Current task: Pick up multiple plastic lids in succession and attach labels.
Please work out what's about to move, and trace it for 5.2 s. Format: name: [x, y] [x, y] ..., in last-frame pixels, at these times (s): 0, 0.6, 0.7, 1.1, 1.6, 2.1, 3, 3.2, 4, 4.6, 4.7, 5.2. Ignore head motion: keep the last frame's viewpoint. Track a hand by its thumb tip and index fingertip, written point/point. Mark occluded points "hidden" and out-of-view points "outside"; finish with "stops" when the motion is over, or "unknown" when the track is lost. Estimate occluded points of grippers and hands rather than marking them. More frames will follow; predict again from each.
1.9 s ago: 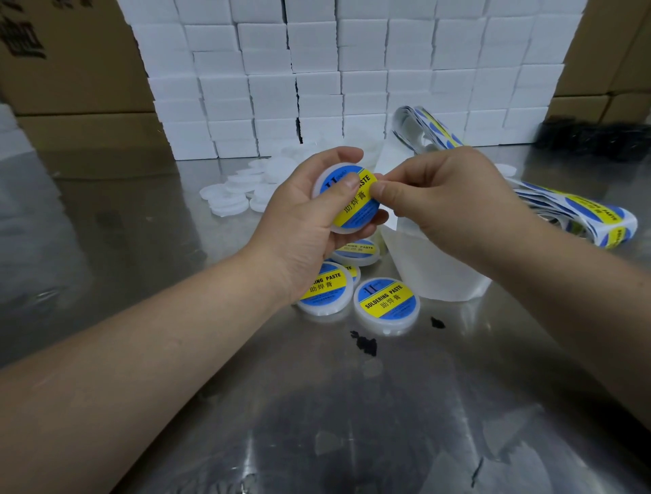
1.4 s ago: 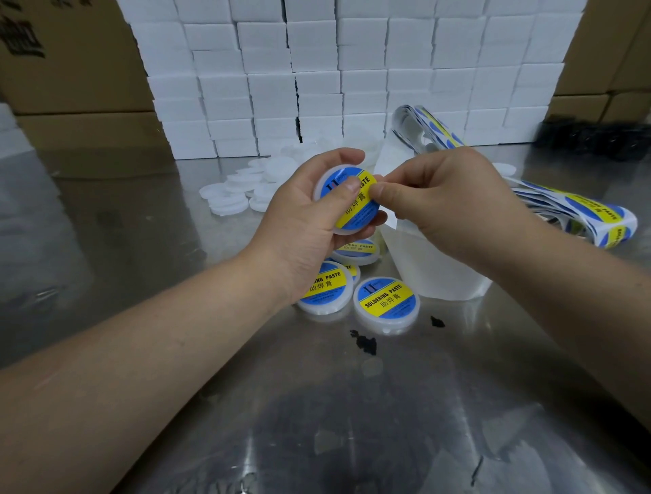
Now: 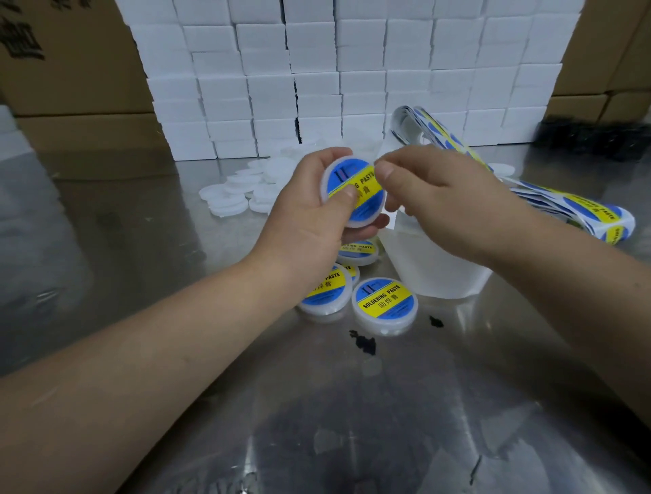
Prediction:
plastic lid with blue-yellow label: [353, 191] [370, 201] [373, 198] [338, 223] [322, 245] stops
white plastic lid: hidden hidden hidden hidden hidden [292, 214] [288, 189] [298, 201] hidden hidden hidden [317, 209]
round soldering paste label: hidden hidden hidden hidden hidden hidden hidden [390, 175] [353, 219] [328, 177] [347, 183] [366, 189]
long strip of labels: [437, 134] [437, 134] [437, 134] [437, 134] [449, 146] [453, 148] [453, 145] [436, 130] [451, 156] [438, 140] [422, 130] [422, 130]
left hand: [357, 178]/[365, 150] [370, 183]/[392, 160] [375, 178]/[392, 153] [318, 173]/[347, 200] [284, 202]/[279, 204] [286, 198]/[291, 215] [275, 176]/[282, 185] [275, 172]/[296, 160] [379, 221]/[354, 217] [313, 163]/[302, 211] [338, 170]/[313, 215] [371, 204]/[317, 212]
right hand: [371, 159]/[361, 175] [374, 162]/[397, 204] [372, 153]/[401, 198] [383, 180]/[394, 194] [399, 209]/[390, 213] [414, 230]/[401, 220] [413, 203]/[427, 225] [392, 198]/[389, 194] [365, 215]/[353, 224] [412, 183]/[421, 208] [401, 159]/[405, 185] [384, 171]/[393, 202]

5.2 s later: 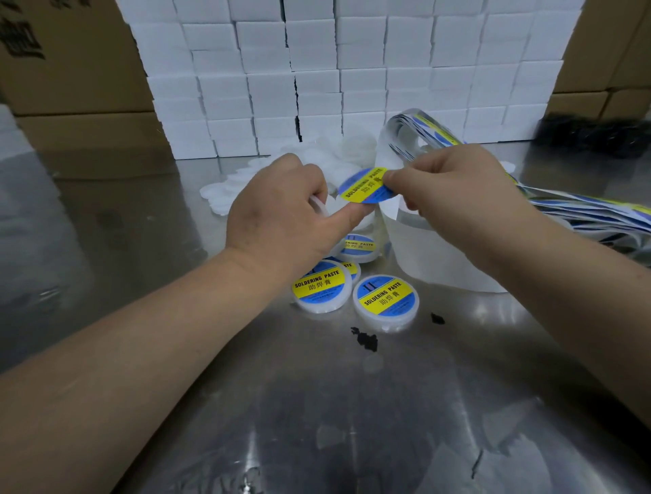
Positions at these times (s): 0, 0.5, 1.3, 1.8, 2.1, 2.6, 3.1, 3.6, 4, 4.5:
white plastic lid: [318, 207] [317, 199] [318, 187] [330, 191] [327, 183] [341, 186] [349, 185] [349, 189] stops
round soldering paste label: [367, 186] [368, 160] [367, 159] [370, 157] [364, 166] [352, 178] [353, 182] [351, 189] [350, 190] [352, 194]
left hand: [372, 201]/[318, 209] [301, 169]/[305, 180] [307, 195]/[328, 179] [322, 195]/[334, 161] [329, 183]/[331, 141] [329, 158]/[347, 145] [346, 164]/[354, 139] [349, 169]/[355, 142] [350, 169]/[356, 142] [351, 188]/[360, 147]
right hand: [385, 168]/[394, 200] [378, 151]/[377, 178] [378, 161]/[372, 172] [383, 157]/[375, 170] [374, 167]/[369, 180] [363, 178]/[357, 187] [361, 183]/[361, 196] [362, 184]/[367, 206] [359, 189]/[363, 206] [364, 191]/[368, 213]

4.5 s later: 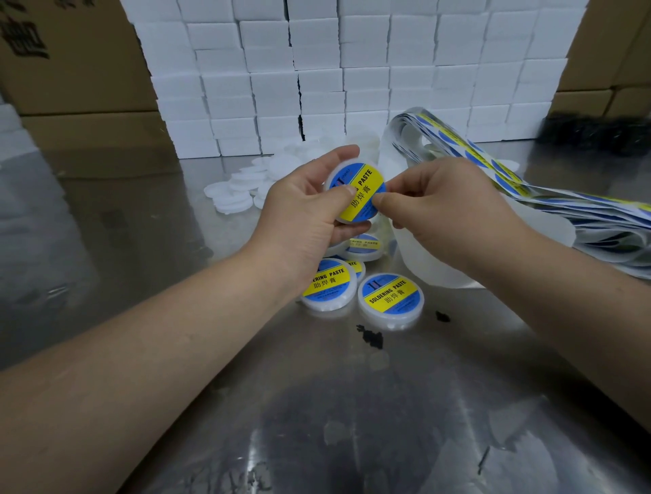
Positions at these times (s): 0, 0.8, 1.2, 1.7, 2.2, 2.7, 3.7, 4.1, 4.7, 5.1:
plastic lid with blue-yellow label: [332, 242] [332, 242] [332, 242] [332, 242] [332, 242] [332, 242] [332, 242] [332, 242] [308, 238] [307, 245]
white plastic lid: [355, 191] [364, 204] [374, 205] [367, 210] [285, 310] stops
round soldering paste label: [357, 193] [364, 204] [374, 205] [367, 209] [284, 307] stops
white plastic lid: hidden hidden hidden hidden hidden [322, 204] [322, 223] [327, 222] [329, 226] [326, 232]
round soldering paste label: hidden hidden hidden hidden hidden hidden [385, 195] [382, 203] [380, 207] [376, 205]
long strip of labels: [452, 143] [452, 143] [452, 143] [452, 143] [452, 143] [458, 143] [440, 134] [450, 143] [454, 148] [461, 150]
left hand: [356, 187]/[366, 145] [349, 165]/[377, 157] [363, 162]/[380, 180] [358, 152]/[343, 203] [314, 167]/[322, 179] [310, 204]/[329, 209] [305, 216]/[294, 200] [310, 199]/[322, 229] [292, 211]/[305, 211] [319, 202]/[312, 233]
right hand: [369, 190]/[373, 212] [382, 149]/[384, 190] [379, 172]/[393, 209] [370, 156]/[387, 217] [400, 182]/[425, 205] [419, 194]/[419, 208] [397, 188]/[395, 205] [404, 194]/[393, 207] [384, 200]/[395, 214] [390, 197]/[394, 210]

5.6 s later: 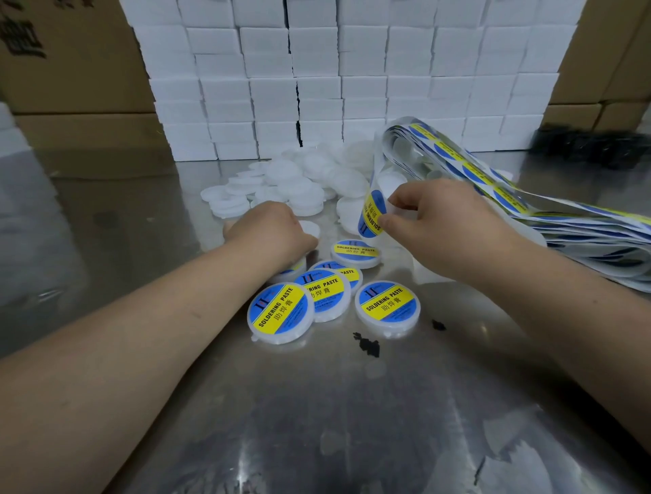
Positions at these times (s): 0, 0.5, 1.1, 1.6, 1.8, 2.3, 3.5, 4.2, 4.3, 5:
plastic lid with blue-yellow label: hidden hidden [321, 255] [325, 245] [307, 248] [377, 260] stops
white plastic lid: [308, 230] [321, 235] [327, 188] [307, 182] [292, 179] hidden [311, 185] [310, 186] [314, 189] [339, 188]
round soldering paste label: [371, 214] [371, 214] [368, 207] [366, 207] [366, 207] [366, 208] [368, 180] [383, 154] [373, 163] [355, 191]
long strip of labels: [458, 163] [457, 163] [458, 160] [457, 161] [458, 161] [458, 162] [444, 157] stops
left hand: [307, 232]/[294, 237] [325, 233]/[307, 209] [332, 187]/[341, 159] [297, 165]/[309, 160] [281, 155]/[291, 136] [312, 160]/[330, 180] [355, 172]/[331, 158] [295, 145]/[319, 169] [311, 164]/[322, 171] [329, 164]/[344, 155]
right hand: [385, 206]/[391, 219] [383, 205]/[388, 217] [391, 198]/[383, 220] [387, 199]/[384, 225] [386, 198]/[382, 220] [382, 200]/[383, 226] [392, 151]/[391, 204] [398, 154]/[397, 183] [389, 159]/[387, 187] [367, 191]/[364, 209]

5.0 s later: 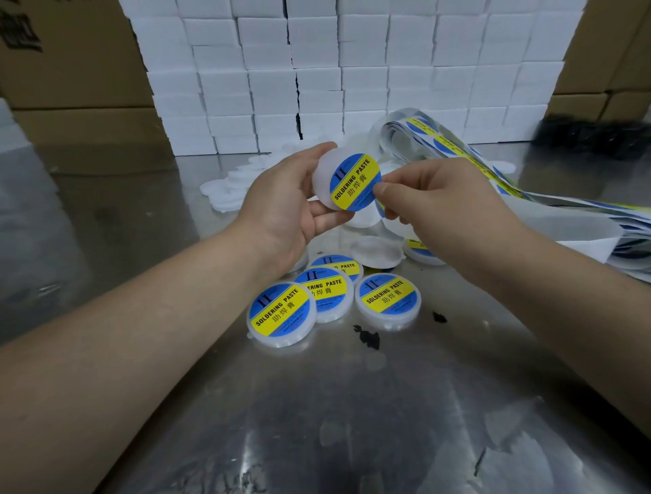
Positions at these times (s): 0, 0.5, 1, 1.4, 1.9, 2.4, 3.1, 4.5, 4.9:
white plastic lid: [339, 179] [348, 185] [350, 186] [362, 192] [366, 197] [367, 197] [348, 268] stops
round soldering paste label: [355, 182] [354, 186] [354, 188] [365, 194] [367, 197] [367, 196] [348, 266] stops
white plastic lid: [363, 216] [363, 216] [363, 216] [363, 216] [363, 216] [363, 216] [363, 216] [363, 202] [363, 195]
left hand: [328, 155]/[343, 145] [350, 171]/[351, 143] [352, 175]/[354, 144] [361, 181]/[378, 144] [354, 159]/[378, 149] [361, 151]/[373, 169] [312, 199]/[329, 199] [368, 199]/[360, 175] [366, 208]/[339, 170]
right hand: [367, 181]/[364, 200] [370, 186]/[368, 211] [372, 187]/[376, 215] [378, 187]/[394, 212] [362, 180]/[389, 207] [363, 166]/[390, 205] [415, 199]/[424, 174] [425, 184]/[426, 192] [398, 192]/[404, 182]

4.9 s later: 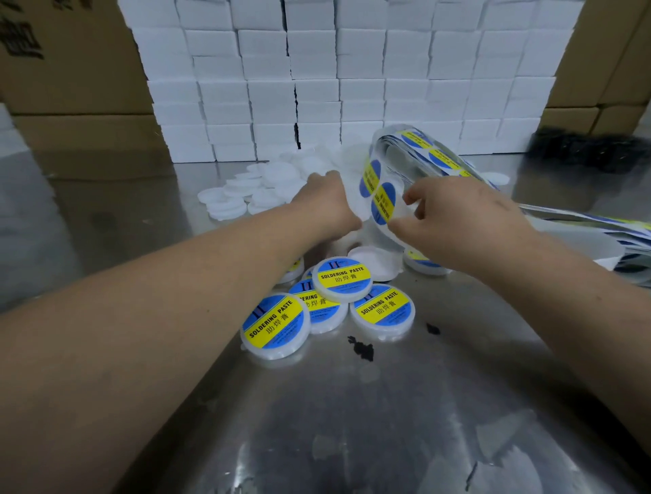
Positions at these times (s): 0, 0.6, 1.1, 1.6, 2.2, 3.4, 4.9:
white plastic lid: [358, 208] [363, 211] hidden hidden hidden hidden [333, 179]
round soldering paste label: [384, 203] [397, 215] [378, 204] [376, 204] [374, 215] [371, 175] [368, 184]
long strip of labels: [435, 156] [432, 159] [420, 153] [417, 153] [416, 156] [395, 148] [395, 148]
left hand: [362, 218]/[336, 181] [363, 199]/[356, 220] [402, 222]/[377, 213] [392, 217]/[371, 208] [390, 210]/[380, 197] [344, 164]/[307, 203] [322, 174]/[339, 135]
right hand: [393, 204]/[399, 194] [427, 213]/[412, 212] [406, 196]/[380, 195] [406, 192]/[379, 190] [403, 196]/[364, 201] [412, 152]/[425, 196] [380, 183]/[382, 186]

